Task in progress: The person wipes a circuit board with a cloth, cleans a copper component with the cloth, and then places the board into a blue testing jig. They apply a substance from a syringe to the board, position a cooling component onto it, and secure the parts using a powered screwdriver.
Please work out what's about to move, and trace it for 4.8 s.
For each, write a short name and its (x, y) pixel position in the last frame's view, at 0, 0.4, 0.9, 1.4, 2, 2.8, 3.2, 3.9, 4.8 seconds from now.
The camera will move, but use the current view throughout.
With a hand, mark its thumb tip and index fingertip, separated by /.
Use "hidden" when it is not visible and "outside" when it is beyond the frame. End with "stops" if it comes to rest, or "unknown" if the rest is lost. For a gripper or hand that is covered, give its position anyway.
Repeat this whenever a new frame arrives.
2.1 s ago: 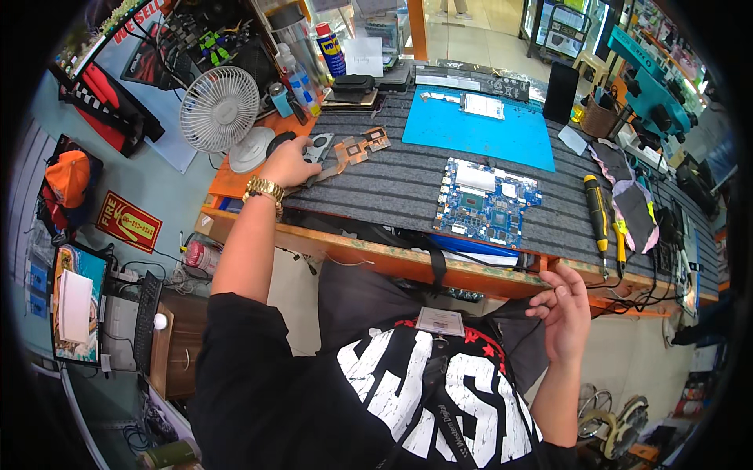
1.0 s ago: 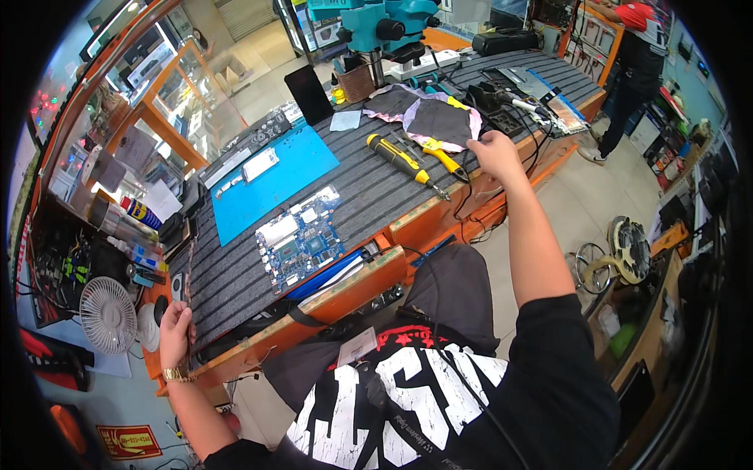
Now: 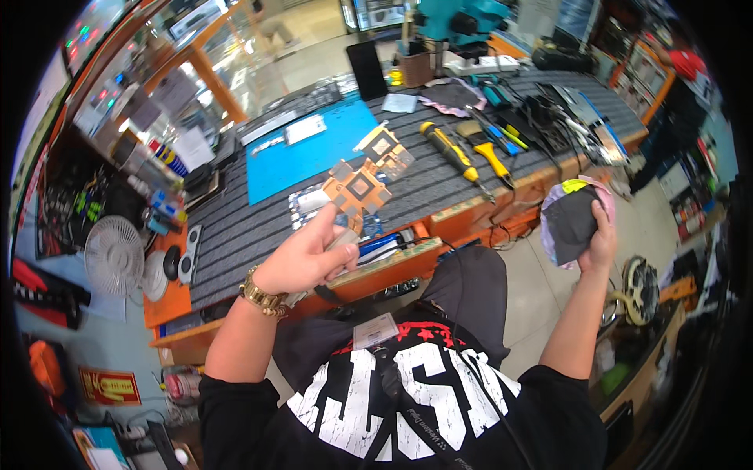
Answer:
copper and black laptop heatsink: (355, 192) (480, 210) (523, 221) (541, 217) (544, 221) (535, 222) (535, 223) (532, 223) (530, 228)
grey cloth with pink and yellow trim: (573, 220) (585, 254) (583, 222) (585, 213) (588, 213) (577, 218) (575, 218) (573, 224) (581, 223)
left hand: (359, 246)/(361, 211) (460, 256)/(470, 220) (502, 259)/(508, 231) (522, 255)/(534, 214) (524, 261)/(534, 218) (516, 263)/(527, 224) (517, 266)/(526, 225) (515, 267)/(524, 229) (509, 271)/(520, 232)
right hand: (598, 205)/(593, 185) (610, 232)/(611, 224) (573, 221)/(577, 206) (573, 217)/(575, 201) (578, 217)/(580, 200) (573, 220)/(575, 202) (572, 223)/(572, 202) (567, 225)/(568, 208) (570, 224)/(571, 209)

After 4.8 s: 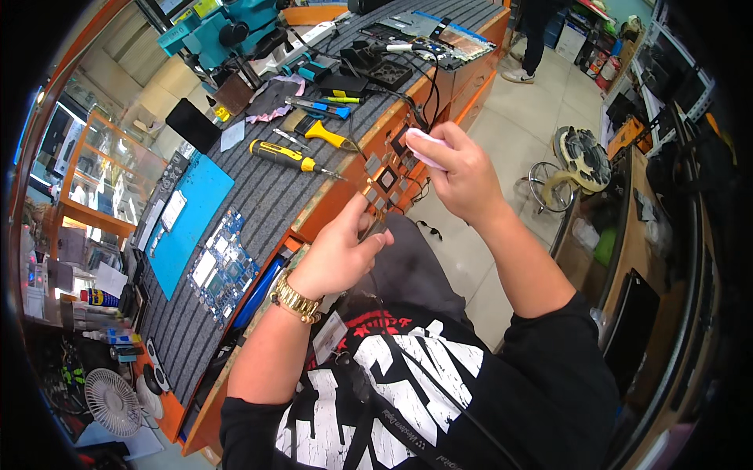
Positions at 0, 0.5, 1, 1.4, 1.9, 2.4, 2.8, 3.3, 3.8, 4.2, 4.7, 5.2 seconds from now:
copper and black laptop heatsink: (384, 184) (392, 191) (388, 189) (385, 190) (388, 191) (387, 191) (383, 192) (379, 183) (398, 165) (395, 168) (393, 168) (390, 161)
grey cloth with pink and yellow trim: (426, 149) (430, 147) (428, 151) (430, 155) (430, 141) (420, 153) (430, 145) (406, 181) (443, 157) (416, 167) (421, 158) (420, 162)
left hand: (384, 241)/(379, 194) (390, 244)/(389, 212) (386, 244)/(386, 210) (385, 246)/(384, 214) (388, 248)/(386, 222) (386, 249)/(388, 209) (384, 250)/(388, 207) (393, 232)/(392, 199) (405, 221)/(405, 183) (415, 216)/(410, 176) (411, 216)/(406, 172) (407, 211)/(404, 174)
right hand: (422, 155)/(410, 141) (425, 153)/(415, 140) (423, 159)/(417, 145) (423, 159)/(414, 146) (420, 150)/(411, 135) (416, 159)/(405, 145) (428, 158)/(410, 142) (408, 184)/(394, 168) (435, 166)/(428, 145) (417, 179)/(406, 162) stops

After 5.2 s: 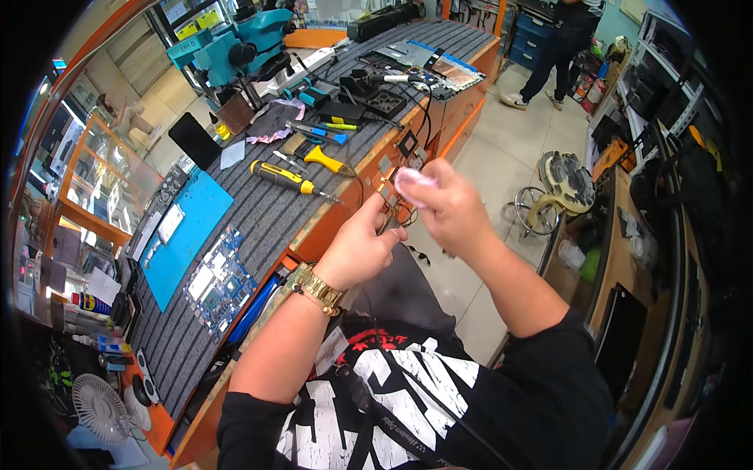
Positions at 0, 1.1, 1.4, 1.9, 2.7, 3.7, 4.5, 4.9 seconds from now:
copper and black laptop heatsink: (387, 186) (383, 192) (391, 189) (374, 195) (244, 275) (235, 299) (237, 286) (341, 222)
grey cloth with pink and yellow trim: (415, 187) (409, 196) (425, 172) (417, 187) (335, 84) (272, 123) (273, 132) (273, 132)
teal and black handheld air blower: (312, 96) (312, 96) (312, 96) (312, 96) hidden hidden (273, 93) (432, 189)
left hand: (402, 232)/(400, 198) (397, 237)/(395, 202) (397, 240)/(397, 205) (381, 245)/(382, 209) (271, 318)/(257, 279) (263, 335)/(248, 300) (264, 319)/(252, 284) (350, 270)/(351, 234)
right hand: (417, 200)/(406, 187) (412, 205)/(399, 191) (420, 191)/(407, 177) (417, 201)/(402, 186) (356, 46)/(347, 51) (288, 111)/(282, 105) (306, 82)/(317, 87) (499, 167)/(459, 165)

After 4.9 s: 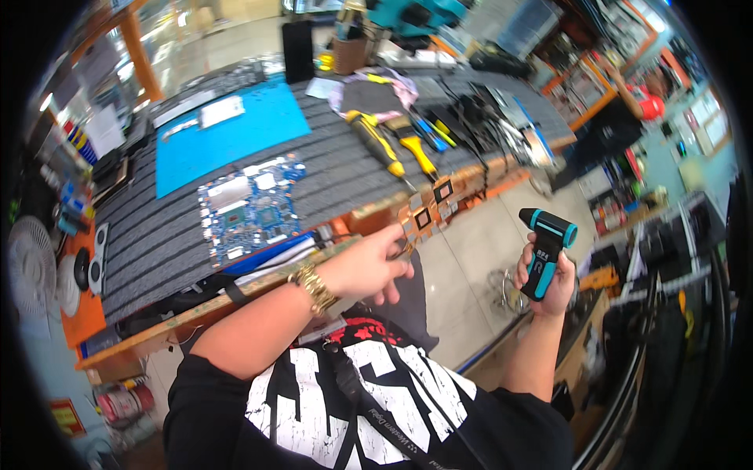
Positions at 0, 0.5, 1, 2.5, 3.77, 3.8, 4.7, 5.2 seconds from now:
copper and black laptop heatsink: (419, 220) (473, 265) (465, 270) (462, 311) (172, 257) (155, 257) (134, 239) (134, 240)
teal and black handheld air blower: (545, 247) (553, 325) (542, 323) (501, 324) (416, 86) (421, 94) stops
orange wooden drawer: (241, 301) (241, 301) (241, 301) (241, 301) (241, 301) (241, 301) (241, 301) (211, 296)
left hand: (407, 267)/(416, 234) (459, 296)/(471, 269) (453, 302)/(461, 278) (445, 302)/(452, 295) (171, 297)/(155, 263) (160, 301)/(144, 269) (124, 265)/(121, 245) (130, 259)/(122, 246)
right hand: (566, 251)/(533, 231) (561, 335)/(548, 300) (555, 321)/(540, 298) (529, 314)/(501, 309) (421, 99)/(438, 87) (418, 95)/(437, 82) (340, 210)/(326, 194) (268, 301)/(266, 284)

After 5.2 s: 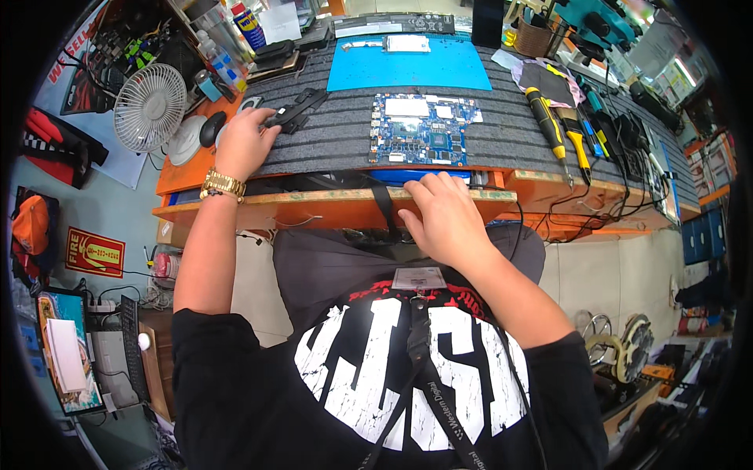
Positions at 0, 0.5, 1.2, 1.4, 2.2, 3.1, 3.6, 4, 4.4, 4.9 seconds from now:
orange wooden drawer: (339, 200) (339, 254) (343, 272) stops
blue metal box with lid: (406, 177) (406, 177) (427, 200) (430, 196) (425, 201) stops
white thermal paste syringe: hidden hidden hidden hidden (447, 233) (440, 246) (426, 219) (494, 103) (450, 81) (426, 62)
left hand: (277, 130)/(273, 116) (368, 221)/(378, 198) (374, 207)/(382, 185) (378, 201)/(383, 181) (378, 224)/(375, 201) (365, 239)/(351, 225) (367, 229)/(359, 223) (397, 173)/(392, 169) (384, 129)/(396, 145) (366, 104)/(366, 135)
right hand: (409, 214)/(416, 197) (418, 272)/(417, 255) (453, 257)/(448, 244) (430, 238)/(437, 229) (447, 270)/(448, 257) (452, 264)/(454, 247) (444, 248)/(459, 227) (486, 96)/(467, 92) (529, 66)/(452, 71) (523, 9)/(407, 33)

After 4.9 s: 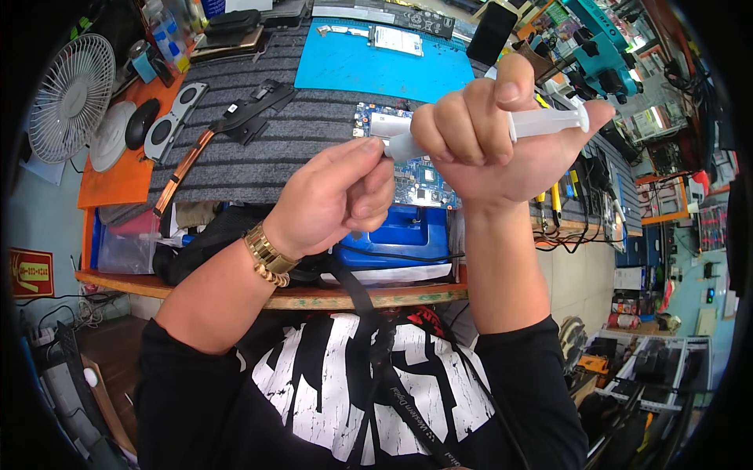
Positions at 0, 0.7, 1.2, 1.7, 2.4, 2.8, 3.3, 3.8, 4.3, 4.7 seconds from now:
white thermal paste syringe: (500, 127) (489, 114) (451, 123) (453, 123) (556, 99) (545, 100) (548, 102) (549, 101) (561, 101) (489, 121)
left hand: (370, 136)/(365, 181) (340, 116)/(352, 152) (333, 113)/(352, 144) (336, 115)/(350, 150) (329, 118)/(342, 150) (330, 119)/(342, 156) (331, 118)/(342, 157) (333, 121)/(345, 159) (337, 117)/(352, 152) (334, 112)/(351, 148)
right hand: (620, 108)/(529, 106) (562, 104)/(487, 67) (507, 94)/(441, 91) (511, 96)/(446, 91) (596, 99)/(558, 81) (579, 91)/(547, 85) (580, 92)/(548, 85) (579, 90)/(548, 86) (604, 104)/(564, 81) (552, 100)/(493, 90)

